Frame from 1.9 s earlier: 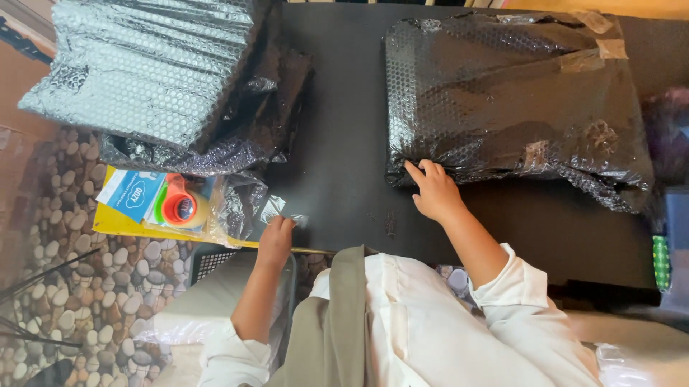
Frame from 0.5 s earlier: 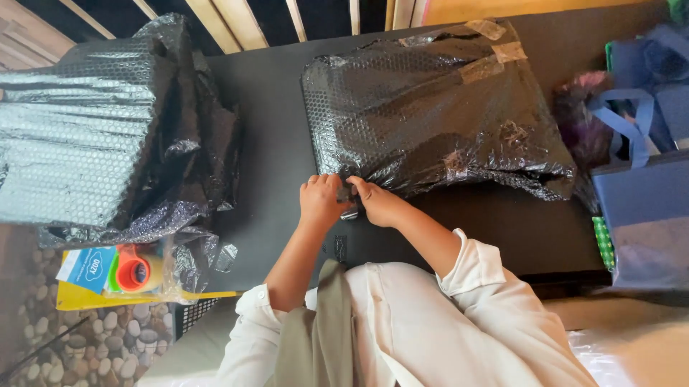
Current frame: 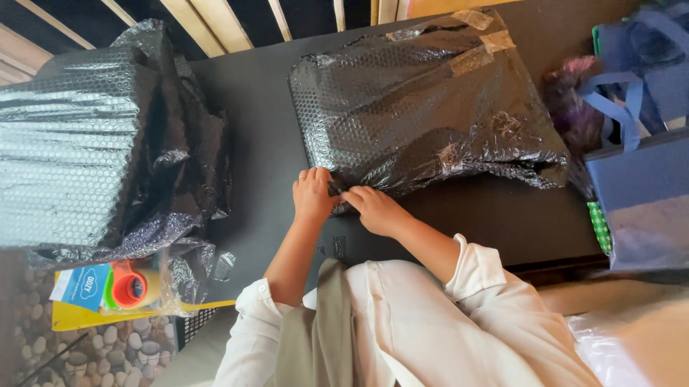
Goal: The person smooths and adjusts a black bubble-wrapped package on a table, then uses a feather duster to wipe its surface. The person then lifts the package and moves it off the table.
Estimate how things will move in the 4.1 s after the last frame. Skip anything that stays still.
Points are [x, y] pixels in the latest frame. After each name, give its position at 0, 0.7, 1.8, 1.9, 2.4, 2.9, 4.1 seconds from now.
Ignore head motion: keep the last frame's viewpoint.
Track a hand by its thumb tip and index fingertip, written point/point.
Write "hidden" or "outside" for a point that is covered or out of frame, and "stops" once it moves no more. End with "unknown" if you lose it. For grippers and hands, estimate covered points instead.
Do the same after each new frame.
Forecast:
black bubble-wrapped package: [422, 108] [424, 114] [427, 114] [427, 115] [418, 111] [385, 134] [378, 132]
left hand: [340, 203]/[326, 182] [336, 175]/[305, 166] [341, 211]/[310, 189] [342, 213]/[308, 189] [332, 200]/[308, 185] [281, 208]/[261, 200] [457, 222]/[470, 217]
right hand: [365, 209]/[344, 196] [362, 228]/[341, 211] [387, 221]/[373, 204] [409, 217]/[403, 195] [550, 162]/[580, 143] [493, 199]/[507, 183] [492, 218]/[485, 202]

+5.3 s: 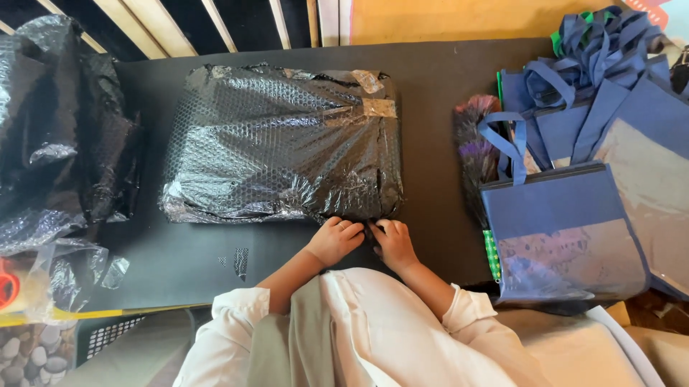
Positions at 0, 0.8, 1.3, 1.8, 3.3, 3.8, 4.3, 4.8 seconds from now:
black bubble-wrapped package: [283, 145] [284, 146] [284, 146] [283, 146] [289, 144] [289, 144] [298, 155] [303, 159]
left hand: [364, 236]/[361, 236] [369, 230]/[374, 227] [370, 231]/[373, 231] [369, 225]/[368, 225] [358, 222]/[355, 209] [155, 317]/[152, 313] [132, 328]/[125, 326] [122, 315]/[121, 310]
right hand: [377, 247]/[372, 226] [376, 232]/[378, 228] [374, 238]/[377, 229] [386, 224]/[382, 220] [386, 207]/[392, 193] [388, 208]/[395, 193] [371, 247]/[380, 233] [375, 248]/[384, 237]

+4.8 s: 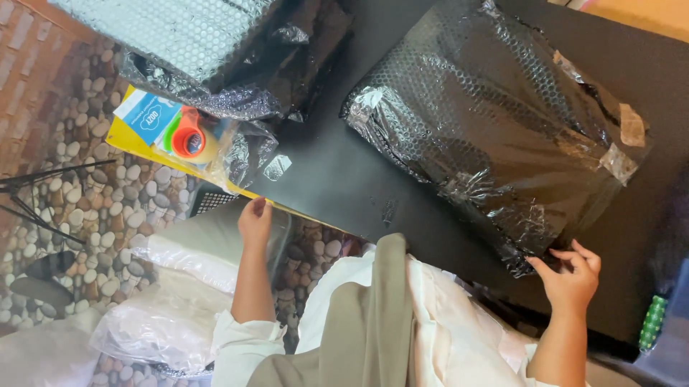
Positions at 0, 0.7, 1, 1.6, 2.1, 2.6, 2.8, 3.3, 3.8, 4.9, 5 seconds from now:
black bubble-wrapped package: [497, 131] [495, 129] [493, 127] [495, 130] [500, 132] [505, 127] [507, 128] [515, 131] [520, 133] [509, 128] [511, 130]
piece of clear tape: [277, 168] [277, 168] [278, 165] [286, 164] [368, 200] [497, 269] [528, 273] hidden hidden hidden hidden
left hand: [267, 204]/[264, 198] [267, 177]/[264, 172] [263, 175]/[266, 174] [280, 178]/[279, 179] [344, 204]/[344, 201] [477, 251]/[497, 247] [502, 250]/[520, 254] [516, 243]/[520, 250] [534, 254]/[543, 254] [507, 254]/[524, 235] [511, 256]/[526, 238]
right hand: [534, 257]/[553, 252] [534, 258]/[552, 251] [532, 257]/[551, 253] [532, 256]/[549, 254] [526, 255]/[547, 248] [522, 253]/[543, 246] [522, 248]/[542, 244] [531, 248]/[544, 246] [530, 249]/[544, 248] [523, 257]/[539, 247] [522, 257]/[539, 246]

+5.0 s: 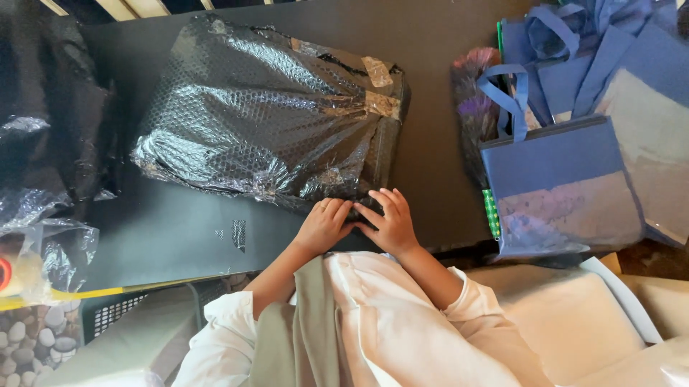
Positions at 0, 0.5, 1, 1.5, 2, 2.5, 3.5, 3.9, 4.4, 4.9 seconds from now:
black bubble-wrapped package: [277, 121] [277, 126] [275, 122] [271, 139] stops
feather duster with green handle: [475, 129] [475, 129] [475, 129] [475, 129] [475, 129] [476, 129] [225, 93] [200, 196] [194, 112] [254, 69]
left hand: [354, 222]/[352, 201] [273, 198]/[270, 189] [178, 164]/[124, 154] [176, 214]/[154, 227] [174, 207]/[150, 200] [175, 237]/[152, 235] [190, 236]/[161, 238] [139, 226]/[110, 201] [210, 197]/[163, 173] [214, 198]/[165, 173]
right hand: [355, 220]/[356, 203] [398, 211]/[415, 188] [369, 195]/[392, 178] [411, 168]/[418, 157] [478, 216]/[501, 218] [474, 213]/[487, 212] [300, 144]/[301, 131] [290, 175]/[288, 166] [292, 156]/[288, 142] [317, 136]/[320, 124]

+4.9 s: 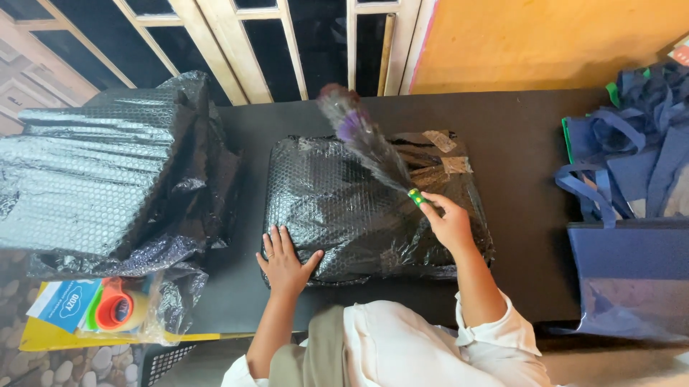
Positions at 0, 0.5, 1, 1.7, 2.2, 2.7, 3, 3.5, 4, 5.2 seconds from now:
feather duster with green handle: [371, 148] [402, 177] [381, 235] [385, 232] [461, 141] [512, 183] [487, 180] [520, 173] [515, 160] [525, 195]
left hand: [322, 254]/[283, 228] [323, 253]/[284, 228] [324, 253]/[284, 228] [321, 254]/[284, 228] [322, 252]/[284, 228] [320, 252]/[282, 228] [320, 252]/[282, 228] [320, 252]/[283, 228] [320, 252]/[282, 229] [268, 249]/[256, 244]
right hand: [424, 206]/[426, 196] [474, 225]/[472, 217] [478, 249]/[471, 240] [483, 246]/[477, 237] [520, 225]/[519, 214] [564, 258]/[563, 250] [555, 263]/[549, 252] [563, 251]/[560, 242] [562, 235]/[559, 226] [517, 259]/[520, 253]

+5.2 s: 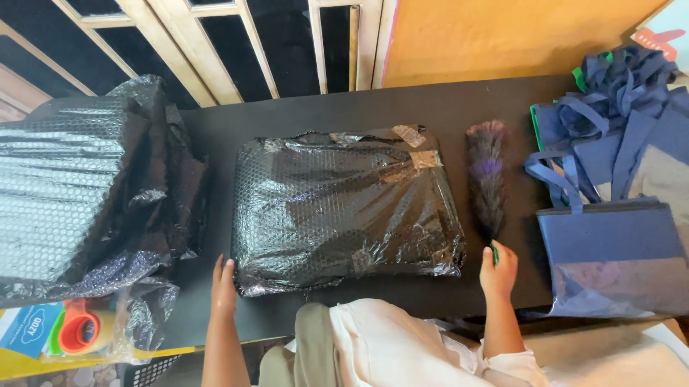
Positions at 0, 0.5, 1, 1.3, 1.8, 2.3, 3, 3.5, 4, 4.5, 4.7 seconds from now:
black bubble-wrapped package: [347, 210] [353, 243] [342, 207] stops
feather duster with green handle: [488, 188] [488, 191] [488, 191] [486, 192] [458, 139] [288, 182] [306, 170] [277, 224] [311, 232] [363, 151] [340, 237]
left hand: [234, 259]/[223, 253] [175, 298]/[160, 285] [260, 255]/[230, 236] [259, 259]/[230, 240] [258, 258]/[227, 245] [261, 262]/[232, 248] [260, 260]/[231, 246] [259, 259]/[234, 248] [276, 250]/[245, 235] [294, 244]/[270, 220] [294, 246]/[269, 224]
right hand: [487, 249]/[491, 243] [567, 249]/[519, 233] [438, 232]/[451, 207] [482, 233]/[503, 223] [468, 225]/[472, 211] [385, 214]/[377, 205] [397, 215]/[393, 203] [385, 234]/[379, 221] [426, 241]/[417, 230] [452, 221]/[448, 208] [449, 245]/[442, 235]

